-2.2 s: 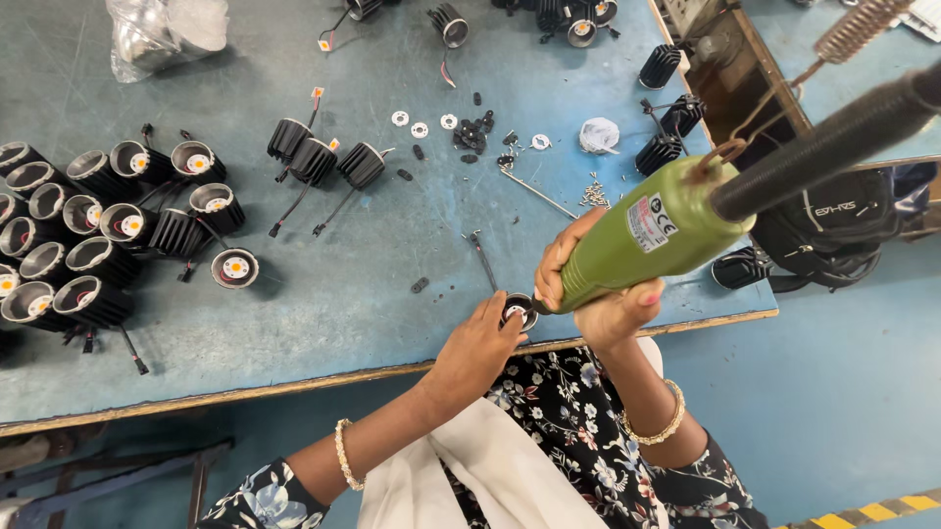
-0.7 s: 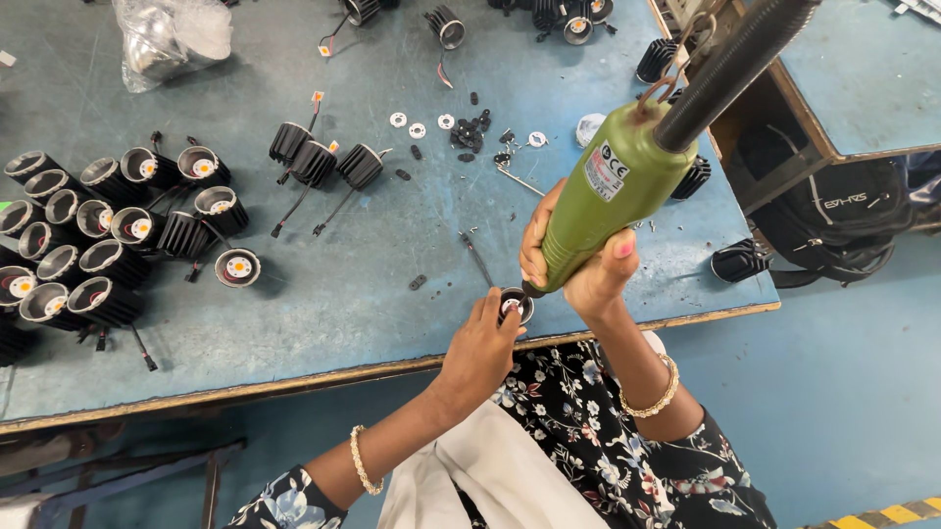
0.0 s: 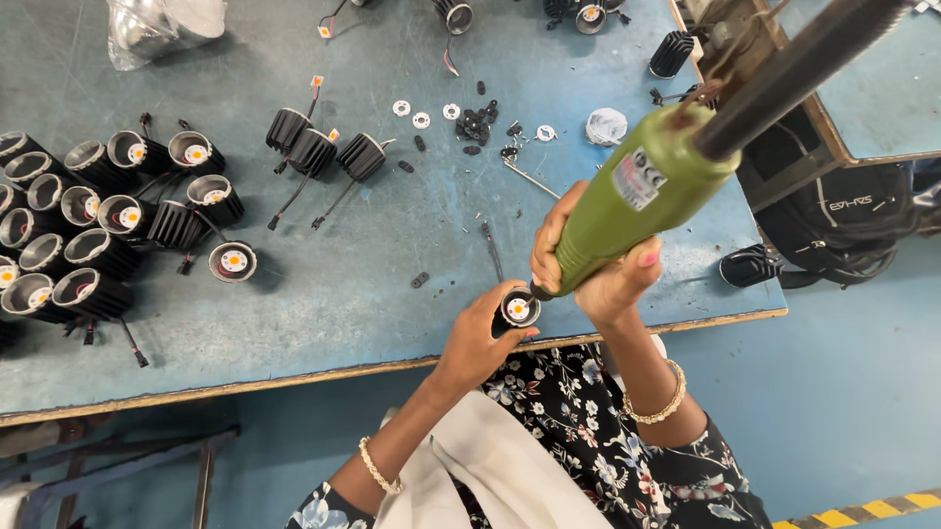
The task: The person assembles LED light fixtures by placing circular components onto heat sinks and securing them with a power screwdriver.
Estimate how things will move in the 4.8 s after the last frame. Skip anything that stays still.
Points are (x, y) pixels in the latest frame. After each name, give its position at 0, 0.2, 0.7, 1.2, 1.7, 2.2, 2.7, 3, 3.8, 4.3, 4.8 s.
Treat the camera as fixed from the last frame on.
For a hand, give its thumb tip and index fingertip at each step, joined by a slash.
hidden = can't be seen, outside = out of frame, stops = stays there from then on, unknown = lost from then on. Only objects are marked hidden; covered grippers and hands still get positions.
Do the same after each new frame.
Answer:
green electric screwdriver: (629, 198) (629, 202) (636, 204) (646, 188) (645, 192) (628, 207) (610, 206) (600, 200) (611, 205) (604, 203) (765, 103)
right hand: (666, 259)/(563, 240) (673, 259)/(564, 242) (694, 262)/(577, 239) (711, 248)/(587, 229) (712, 252)/(589, 237) (689, 269)/(579, 242) (668, 270)/(567, 236) (565, 254)/(559, 233) (528, 234)/(544, 246) (526, 237)/(555, 224) (719, 225)/(800, 182)

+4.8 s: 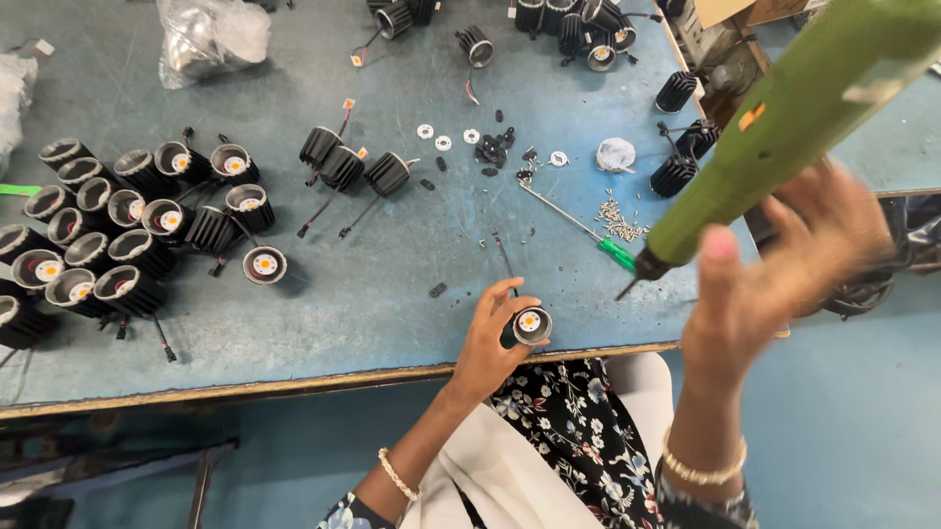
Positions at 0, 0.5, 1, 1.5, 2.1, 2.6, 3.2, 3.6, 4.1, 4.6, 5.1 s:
green electric screwdriver: (772, 125) (824, 25) stops
left hand: (547, 340)/(536, 302) (535, 348)/(533, 294) (533, 334)/(511, 267) (541, 337)/(511, 271) (538, 328)/(525, 296) (528, 333)/(532, 305) (524, 334)/(533, 313) (517, 336)/(530, 319) (519, 333)/(531, 319) (521, 333)/(534, 325) (525, 330)/(533, 329)
right hand: (725, 236)/(797, 199) (541, 331)/(538, 291) (506, 321)/(539, 295) (526, 296)/(529, 284) (536, 326)/(541, 320) (534, 346)/(534, 321) (532, 219)/(522, 214) (489, 168)/(490, 159) (492, 161)/(500, 160) (551, 309)/(554, 299) (544, 315)/(545, 308)

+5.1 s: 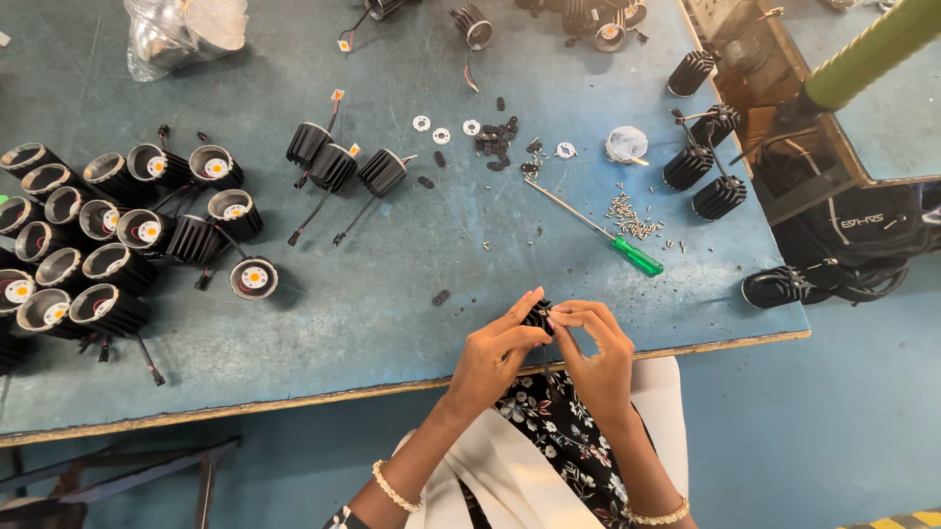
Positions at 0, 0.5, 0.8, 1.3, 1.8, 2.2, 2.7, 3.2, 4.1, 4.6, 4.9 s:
black finned LED heat sink with wire: (538, 319) (538, 318) (536, 318) (533, 316) (528, 316) (529, 314) (521, 301) stops
left hand: (534, 338)/(543, 337) (534, 342)/(545, 338) (531, 341)/(541, 341) (529, 325)/(537, 313) (525, 329)/(533, 308) (526, 320)/(530, 310) (520, 307)/(525, 299) stops
right hand: (554, 322)/(556, 315) (556, 331)/(554, 321) (554, 337)/(550, 324) (551, 340)/(544, 325) (547, 338)/(539, 323) (562, 265)/(555, 257) (520, 151)/(520, 147) (527, 136)/(531, 137) (673, 182)/(670, 179) (674, 174)/(670, 171) (668, 222)/(673, 222)

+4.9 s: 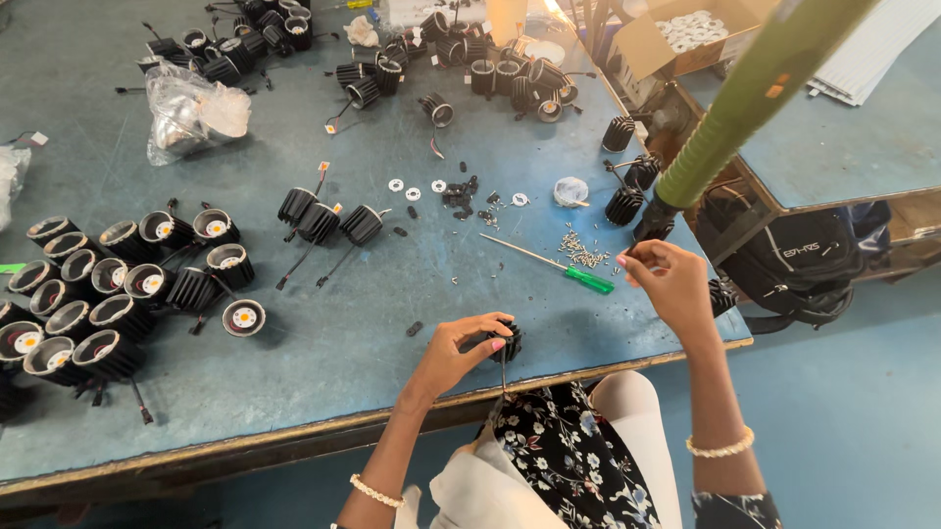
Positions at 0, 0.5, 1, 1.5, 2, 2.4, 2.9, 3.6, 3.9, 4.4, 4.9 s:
green electric screwdriver: (750, 96) (750, 96) (750, 96) (750, 96) (750, 96) (750, 96) (750, 96) (585, 115) (553, 126) (674, 166) (674, 166)
right hand: (621, 260)/(626, 260) (628, 304)/(630, 298) (638, 299)/(637, 283) (599, 450)/(600, 451) (700, 443)/(690, 441) (677, 447)/(670, 451) (755, 482)/(765, 487) (614, 135)/(637, 92) (531, 136)/(549, 90) (563, 377)/(562, 358) (527, 372)/(529, 361)

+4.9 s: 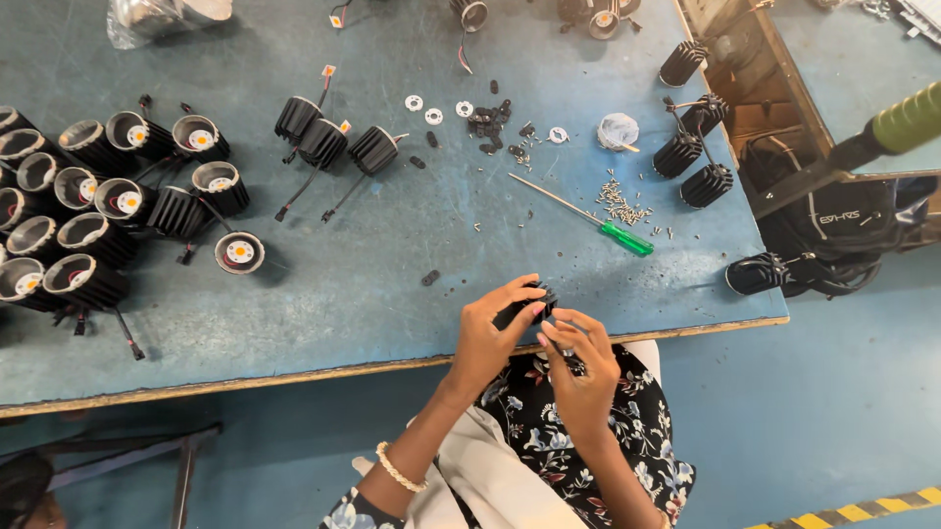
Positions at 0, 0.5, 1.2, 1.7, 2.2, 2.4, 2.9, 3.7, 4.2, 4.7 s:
green electric screwdriver: (900, 125) (900, 125) (900, 125) (790, 171) (746, 184) (739, 185) (721, 202) (716, 207) (723, 217) (722, 209)
right hand: (543, 338)/(547, 326) (537, 344)/(542, 330) (690, 203)/(829, 102) (744, 209)/(701, 176) (704, 227)/(655, 198) (699, 227)/(648, 199) (680, 249)/(635, 205) (659, 244)/(629, 204) (659, 243)/(631, 208) (665, 234)/(633, 199)

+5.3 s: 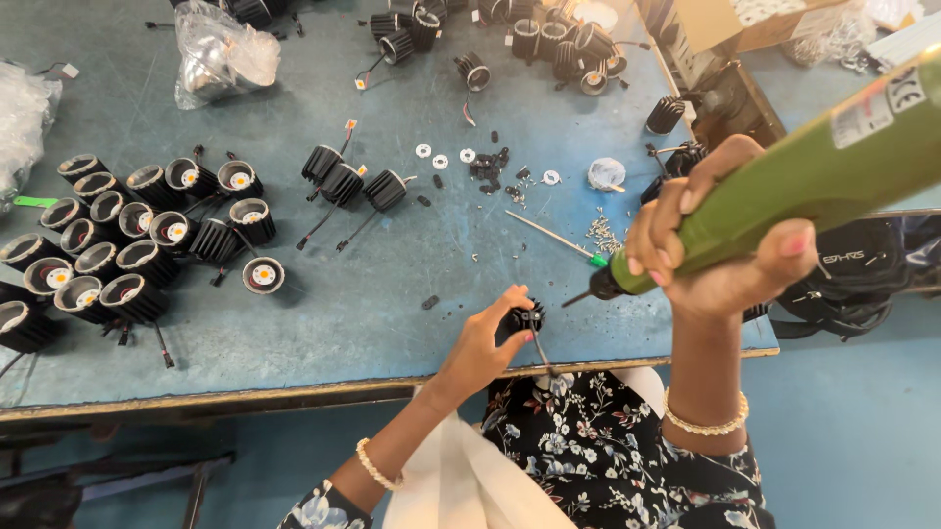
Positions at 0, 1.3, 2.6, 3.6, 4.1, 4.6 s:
green electric screwdriver: (779, 184) (803, 213) (800, 191) (786, 195) (770, 200) (833, 230)
left hand: (531, 334)/(526, 303) (495, 272)/(503, 277) (521, 191)/(515, 186) (520, 203)/(515, 199) (512, 205)/(506, 202) (492, 263)/(503, 262)
right hand: (816, 239)/(699, 207) (889, 269)/(742, 194) (815, 227)/(720, 202) (785, 228)/(707, 199) (770, 229)/(698, 204) (884, 286)/(744, 236)

